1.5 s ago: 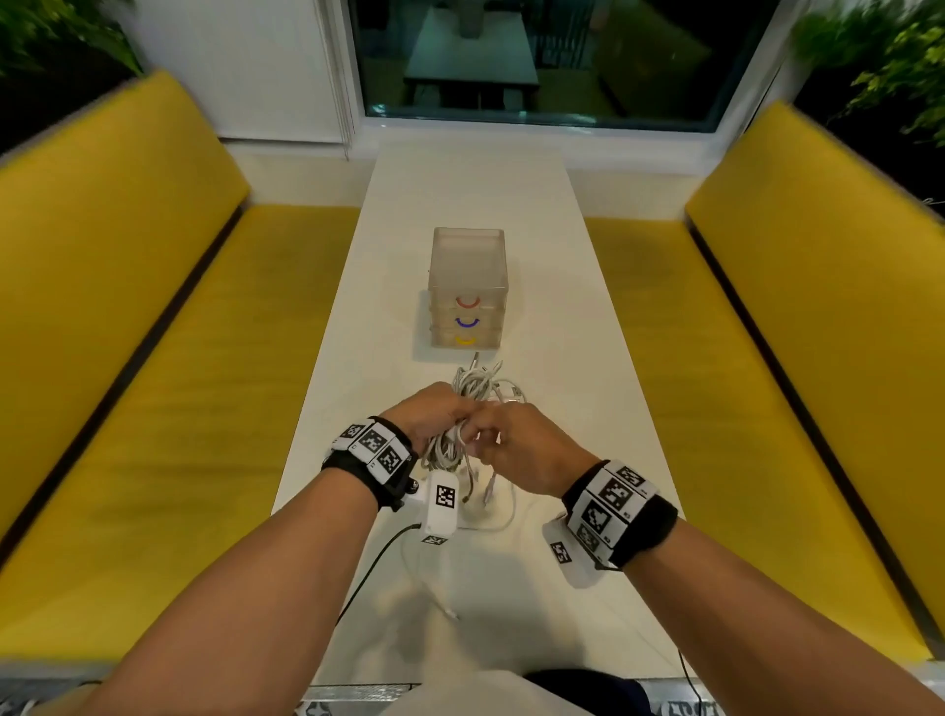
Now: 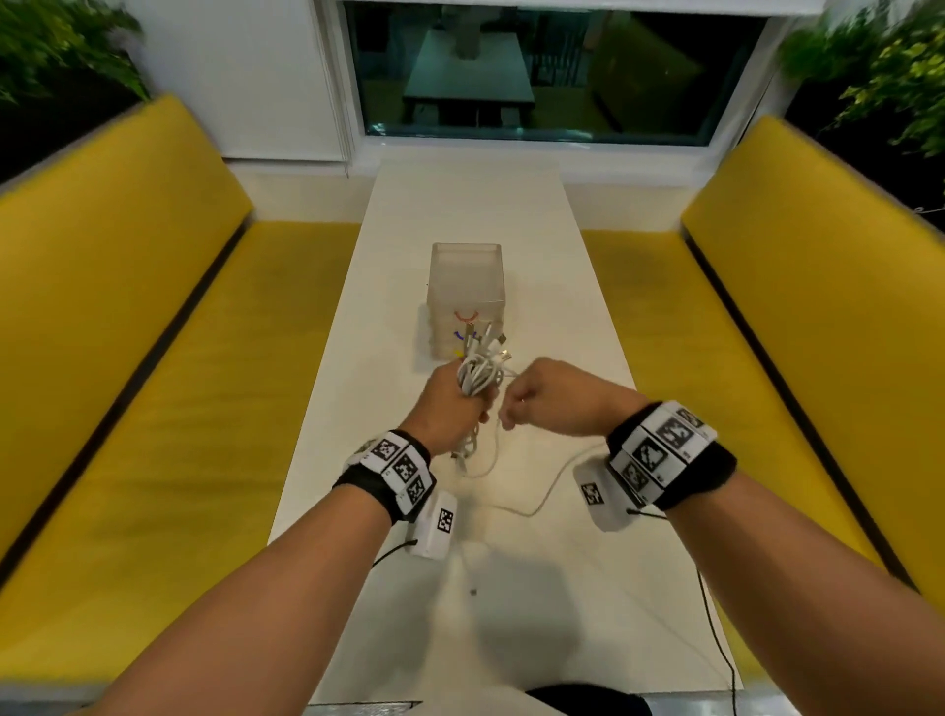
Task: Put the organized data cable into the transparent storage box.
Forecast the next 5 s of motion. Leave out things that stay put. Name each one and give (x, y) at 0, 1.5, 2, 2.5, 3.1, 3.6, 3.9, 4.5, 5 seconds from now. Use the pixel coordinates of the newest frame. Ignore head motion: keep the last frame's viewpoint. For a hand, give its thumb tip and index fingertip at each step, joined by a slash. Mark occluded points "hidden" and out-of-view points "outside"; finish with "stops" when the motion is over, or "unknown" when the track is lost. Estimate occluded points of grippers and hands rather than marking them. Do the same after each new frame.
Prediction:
bundle of white data cables: (475, 379) (447, 377) (420, 377) (458, 397) (442, 390) (436, 385) (460, 393) (475, 391) (477, 390)
left hand: (485, 394)/(493, 389) (478, 369)/(473, 380) (435, 344)/(437, 363) (498, 395)/(484, 399) (464, 375)/(459, 389) (458, 376)/(456, 386) (476, 379)/(482, 396) (495, 375)/(498, 381) (495, 371)/(495, 381)
right hand: (507, 412)/(505, 427) (464, 416)/(459, 413) (486, 437)/(503, 476) (507, 421)/(494, 433) (507, 401)/(500, 412) (509, 411)/(502, 412) (478, 393)/(482, 391) (493, 410)/(486, 389) (474, 416)/(477, 398)

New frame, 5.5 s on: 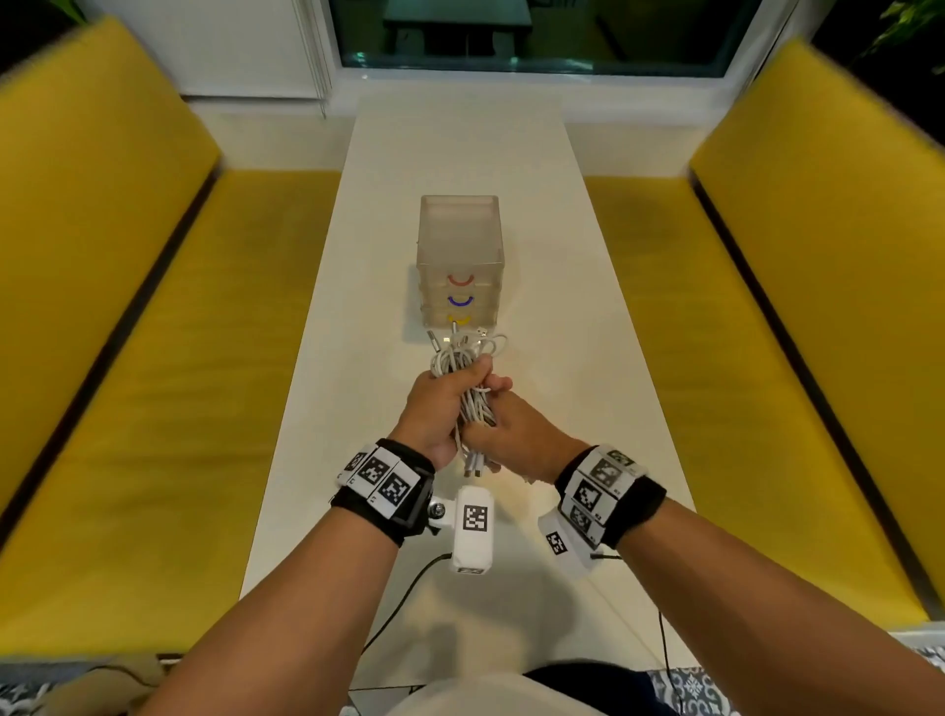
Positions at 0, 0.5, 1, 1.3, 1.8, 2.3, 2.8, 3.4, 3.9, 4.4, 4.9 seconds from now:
bundle of white data cables: (470, 391) (441, 346) (401, 271) (399, 258) (404, 256) (472, 306) (467, 290) (464, 296) (469, 302) (478, 305) (479, 310)
transparent drawer with red handle: (461, 250) (461, 250) (461, 250) (461, 250) (463, 250) (464, 301) stops
left hand: (489, 362)/(493, 376) (463, 322)/(464, 346) (422, 253)/(422, 270) (420, 241)/(421, 256) (429, 238)/(425, 254) (458, 310)/(457, 304) (464, 286)/(451, 274) (486, 271)/(468, 279) (488, 282)/(482, 284) (496, 314)/(484, 306) (484, 313)/(476, 312)
right hand: (465, 433)/(460, 435) (457, 404)/(440, 403) (479, 298)/(471, 300) (460, 288)/(455, 282) (460, 279)/(455, 284) (470, 355)/(460, 355) (465, 344)/(456, 350) (468, 340)/(462, 341) stops

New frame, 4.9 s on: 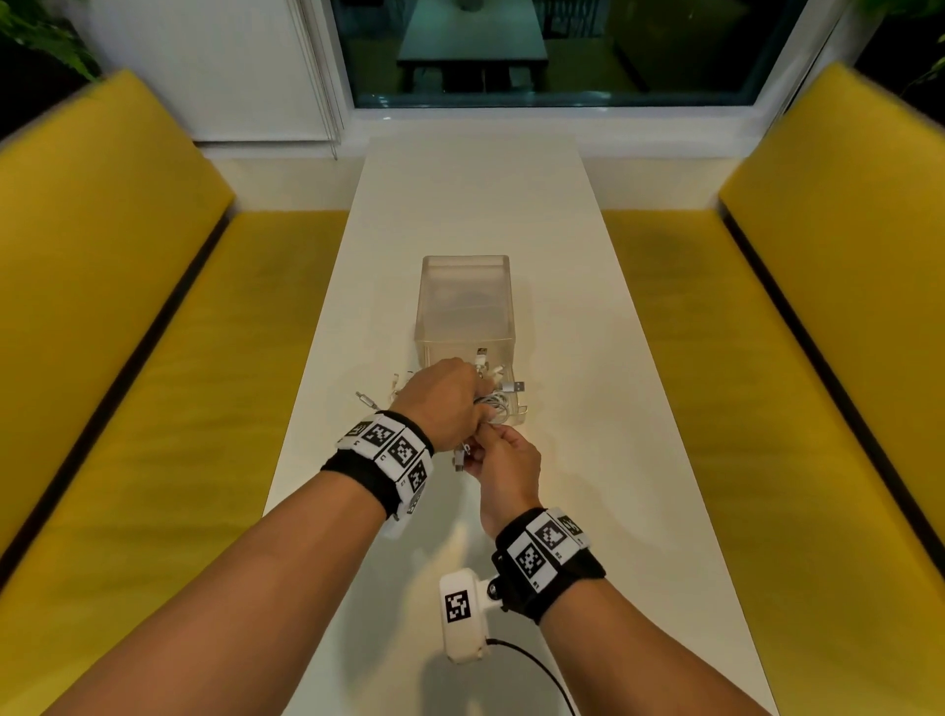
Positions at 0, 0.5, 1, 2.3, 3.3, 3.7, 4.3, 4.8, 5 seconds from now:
bundle of white data cables: (484, 399) (484, 370) (485, 380) (480, 367) (475, 380) (478, 370) (475, 371) (479, 366) (483, 365)
left hand: (490, 404)/(481, 399) (490, 362)/(476, 366) (472, 398)/(463, 396) (459, 363)/(459, 363) (457, 398)/(468, 369) (472, 383)/(477, 330) (449, 359)/(468, 347) (492, 346)/(465, 375) (481, 361)/(459, 375)

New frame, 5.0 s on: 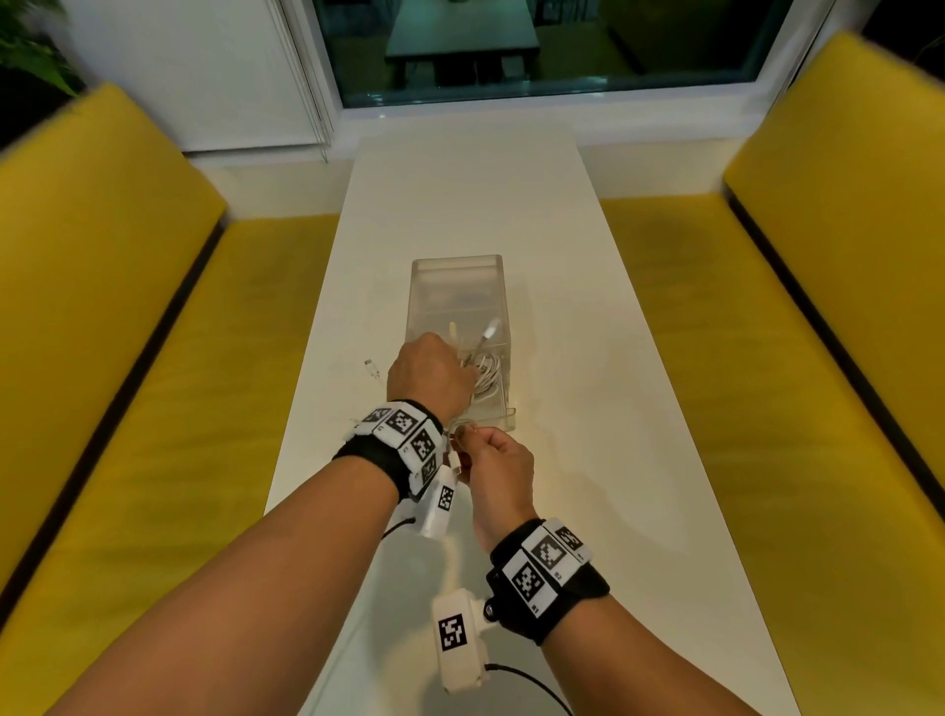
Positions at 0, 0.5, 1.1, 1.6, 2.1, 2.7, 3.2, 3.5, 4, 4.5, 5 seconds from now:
left hand: (475, 370)/(452, 386) (447, 381)/(457, 399) (488, 358)/(461, 369) (464, 350)/(455, 360) (457, 396)/(464, 389) (469, 377)/(467, 364) (439, 417)/(450, 413) (448, 391)/(455, 393) (483, 409)/(465, 381) (438, 413)/(461, 393) (434, 390)/(459, 383)

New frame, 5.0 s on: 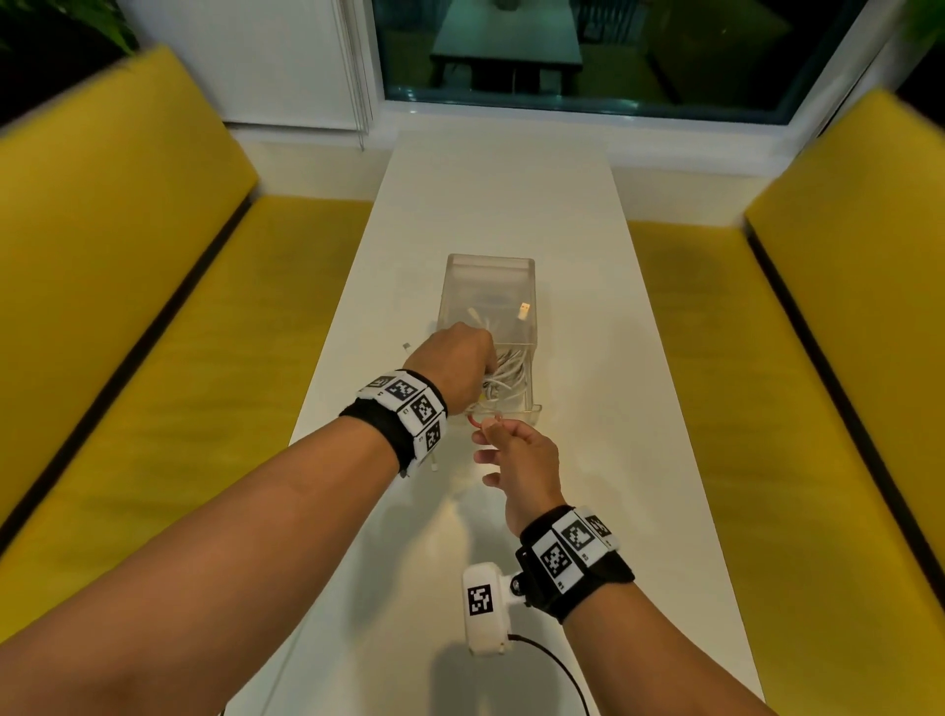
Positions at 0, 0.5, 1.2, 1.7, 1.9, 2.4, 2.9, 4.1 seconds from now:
left hand: (461, 378)/(484, 375) (479, 381)/(498, 371) (470, 380)/(484, 394) (485, 374)/(493, 360) (478, 368)/(473, 341) (449, 421)/(468, 357) (473, 382)/(466, 352) (511, 357)/(507, 342)

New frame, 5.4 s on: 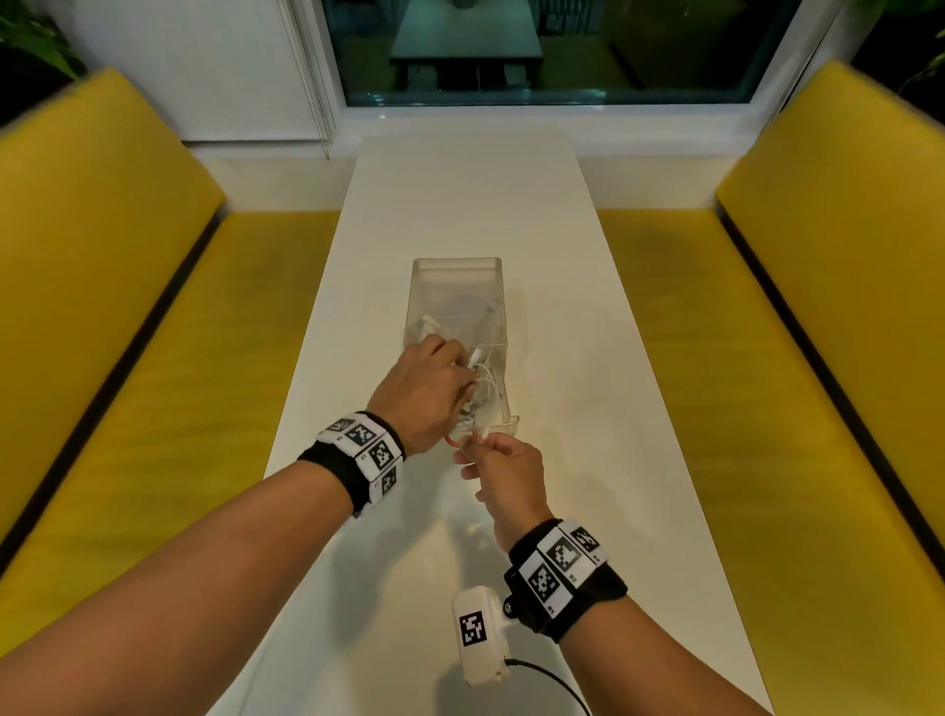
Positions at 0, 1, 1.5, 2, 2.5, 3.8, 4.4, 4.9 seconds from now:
left hand: (469, 386)/(467, 389) (481, 398)/(477, 375) (463, 370)/(458, 376) (480, 371)/(476, 401) (488, 383)/(475, 395) (460, 372)/(448, 348) (443, 381)/(475, 379) (454, 383)/(476, 385)

